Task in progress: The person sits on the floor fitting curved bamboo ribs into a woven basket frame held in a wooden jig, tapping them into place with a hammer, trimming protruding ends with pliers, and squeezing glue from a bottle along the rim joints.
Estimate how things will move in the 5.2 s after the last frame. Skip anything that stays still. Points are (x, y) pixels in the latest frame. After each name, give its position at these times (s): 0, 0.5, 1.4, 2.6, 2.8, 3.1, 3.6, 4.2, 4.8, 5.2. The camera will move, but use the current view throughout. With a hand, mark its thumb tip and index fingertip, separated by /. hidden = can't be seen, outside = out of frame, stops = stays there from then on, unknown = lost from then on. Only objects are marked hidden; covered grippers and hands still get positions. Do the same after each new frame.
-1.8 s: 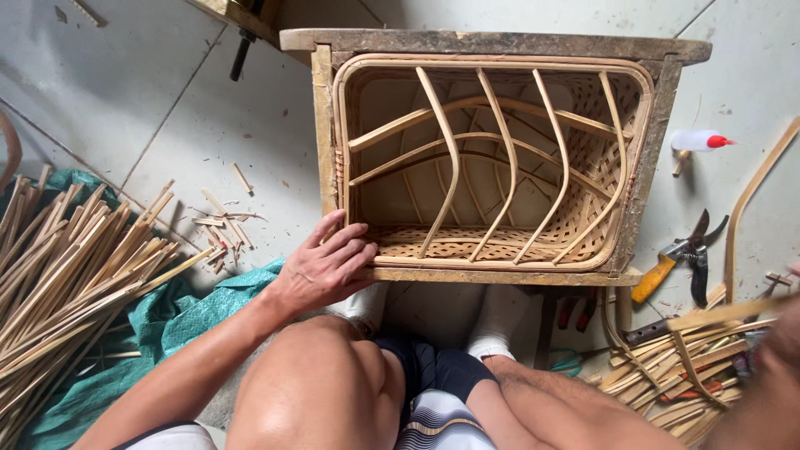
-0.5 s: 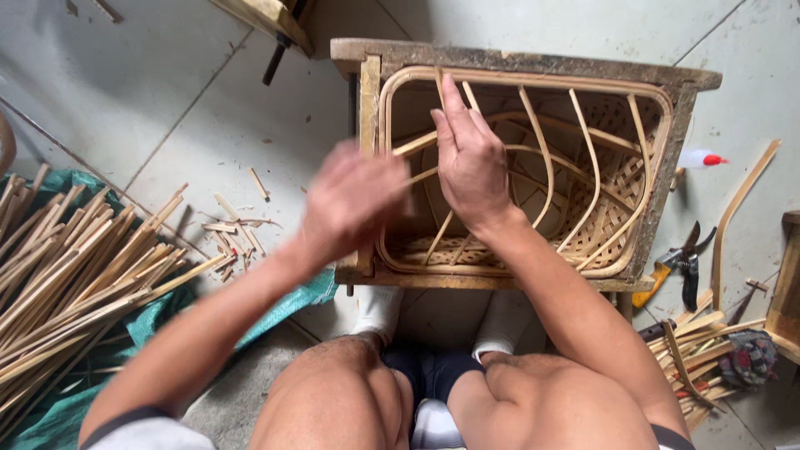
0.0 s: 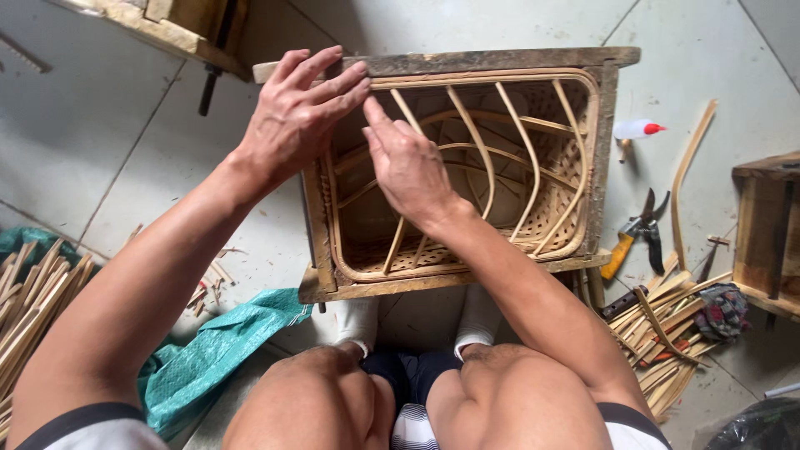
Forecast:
wooden jig holding a woven basket: (456, 175) (456, 175) (468, 96) (468, 64) (467, 70) (475, 81) (474, 87) stops
wide curved bamboo rib: (405, 215) outside stops
dark metal hammer: (537, 288) (537, 288) (537, 288) (537, 288) (537, 288) (539, 281) (593, 280) (547, 252) (616, 247) (578, 238)
left hand: (349, 100)/(383, 69) (334, 138)/(347, 99) (304, 180)/(348, 163) (343, 158)/(330, 117) (339, 168)/(326, 132) (364, 198)/(348, 168) (407, 241)/(403, 201) (391, 244)/(429, 217) (415, 244)/(409, 208) (408, 244)/(406, 213)
right hand: (349, 113)/(349, 65) (430, 136)/(435, 93) (648, 68)/(683, 29) (549, 246)/(548, 230) (523, 281)/(531, 277) (515, 298)/(533, 286) (566, 305)/(560, 297) (530, 279)/(531, 247) (585, 276)/(583, 263) (560, 271)/(570, 246)

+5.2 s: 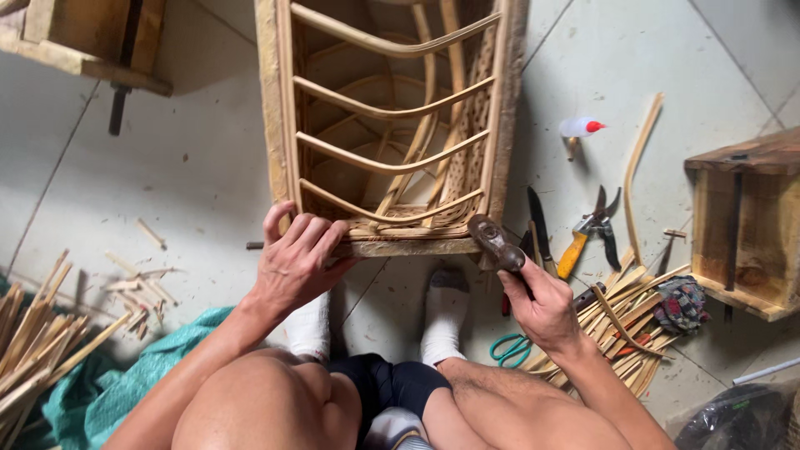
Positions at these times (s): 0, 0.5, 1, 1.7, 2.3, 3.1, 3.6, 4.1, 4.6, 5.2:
wooden jig holding a woven basket: (391, 106) (391, 106) (391, 106) (382, 105) (380, 105) (359, 117) (377, 108) stops
dark metal hammer: (500, 247) (531, 267) (495, 253) (487, 258) stops
glue bottle with red cap: (579, 127) (579, 127) (579, 127) (579, 127) (579, 127) (579, 127) (589, 63) outside outside outside
left hand: (352, 255)/(344, 224) (348, 260)/(340, 225) (301, 252)/(280, 211) (276, 211)/(259, 168) (272, 207)/(257, 168) (281, 226)/(244, 182) (298, 218)/(251, 166) outside outside outside
right hand: (505, 276)/(513, 250) (519, 289)/(531, 272) (479, 272)/(495, 251) (477, 273)/(492, 275) (493, 266)/(498, 285) (561, 147)/(607, 131) (556, 64)/(584, 49) outside outside outside

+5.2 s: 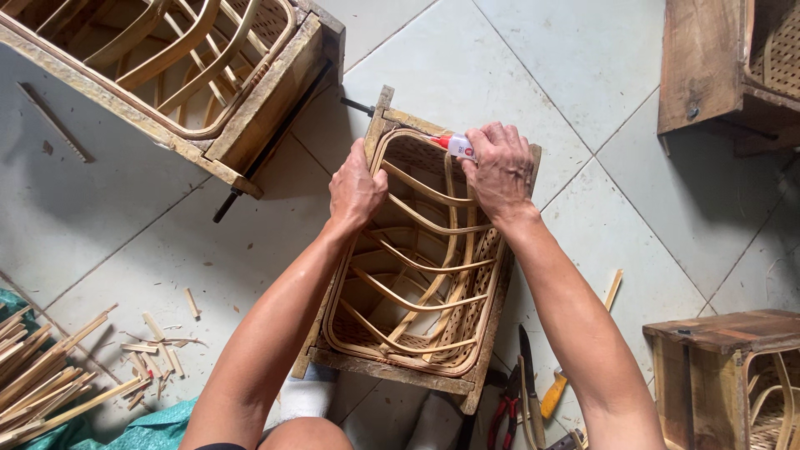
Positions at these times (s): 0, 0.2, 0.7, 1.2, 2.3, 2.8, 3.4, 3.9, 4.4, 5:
glue bottle with red cap: (459, 146) (461, 148) (481, 159) (511, 169) (547, 184) (552, 193) (520, 260) (521, 255) (513, 289) (510, 325)
right hand: (458, 156)/(466, 130) (460, 158)/(470, 134) (482, 171)/(491, 146) (505, 184)/(518, 161) (539, 195)/(554, 174) (542, 201)/(559, 181) (522, 245)/(507, 252) (526, 234)/(507, 246) (515, 279)/(503, 282) (512, 320)/(500, 319)

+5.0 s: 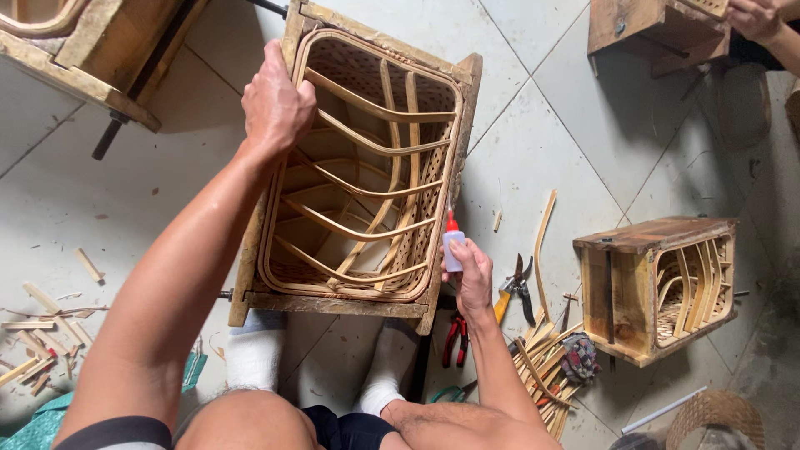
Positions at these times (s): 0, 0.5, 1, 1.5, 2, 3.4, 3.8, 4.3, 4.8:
wooden jig holding a woven basket: (362, 169) (363, 165) (363, 163) (362, 167) (365, 180) (366, 176) (368, 182) stops
glue bottle with red cap: (454, 247) (450, 251) (445, 273) (440, 290) (434, 322) (421, 303) (445, 277) (474, 251) (466, 249)
left hand: (299, 78)/(282, 47) (298, 73)/(284, 43) (307, 70)/(284, 30) (294, 104)/(267, 62) (279, 267)/(245, 226) (280, 282)/(240, 236) (302, 300)/(282, 274) (321, 319)/(350, 299) (324, 317)/(346, 307)
right hand: (455, 240)/(444, 242) (454, 246)/(443, 250) (450, 269)/(438, 275) (446, 285)/(434, 294) (427, 333)/(430, 320) (424, 318)/(425, 290) (434, 292)/(441, 268) (460, 235)/(476, 228) (477, 267)/(495, 257)

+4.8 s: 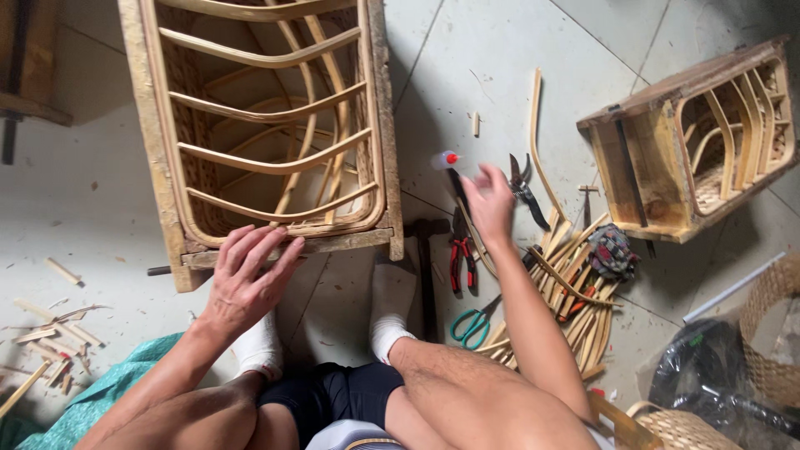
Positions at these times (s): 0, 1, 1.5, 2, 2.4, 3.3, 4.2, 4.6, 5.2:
red-handled pliers: (461, 250) (451, 216) (387, 205) (375, 205) (361, 200) (434, 239) (455, 239) (442, 223) (436, 218)
left hand: (292, 258)/(304, 241) (281, 237)/(279, 234) (282, 239)/(279, 235) (284, 237)/(286, 231) (287, 237)/(285, 238) (270, 265)/(294, 225) (263, 261)/(249, 217) (245, 262)/(269, 233) (247, 260)/(264, 231)
right hand: (460, 171)/(479, 155) (490, 247)/(469, 219) (435, 210)/(404, 189) (436, 210)/(399, 187) (413, 206)/(394, 191) (444, 264)/(447, 254) (462, 263)/(472, 260) (443, 246)/(458, 234) (438, 165)/(448, 150)

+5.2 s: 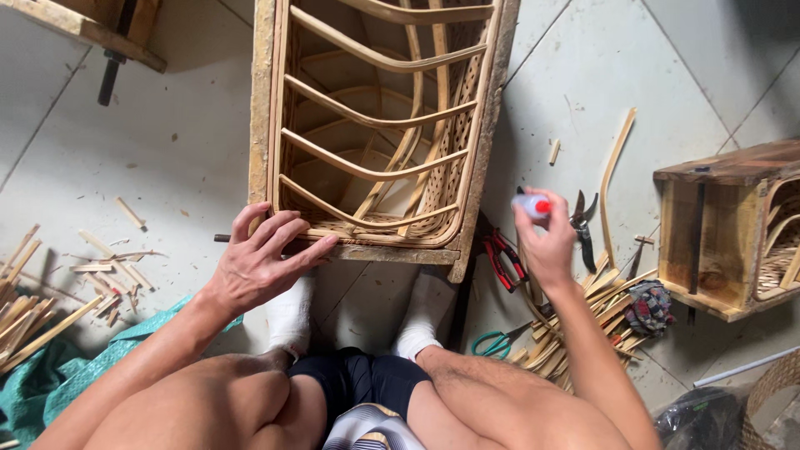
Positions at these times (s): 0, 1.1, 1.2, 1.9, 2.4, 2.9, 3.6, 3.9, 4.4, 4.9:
wooden jig holding a woven basket: (381, 112) (381, 112) (381, 112) (389, 110) (391, 105) (391, 96) (394, 91) (391, 87) (381, 71) (381, 72)
glue bottle with red cap: (532, 205) (485, 258) (474, 259) (442, 251) (425, 249) (388, 248) (374, 244) (390, 176) (297, 122) (280, 130)
left hand: (307, 254)/(335, 234) (315, 256)/(332, 228) (318, 253)/(304, 212) (295, 233)/(263, 178) (294, 234)/(264, 175) (294, 233)/(264, 177) (295, 230)/(269, 176) (284, 217)/(270, 174) (280, 204)/(266, 170) (283, 206)/(268, 172)
right hand: (513, 199)/(527, 185) (487, 274)/(490, 240) (475, 275)/(479, 239) (443, 269)/(446, 234) (424, 265)/(427, 233) (393, 259)/(390, 229) (377, 258)/(381, 229) (405, 197)/(390, 160) (312, 125)/(275, 97) (290, 120)/(265, 101)

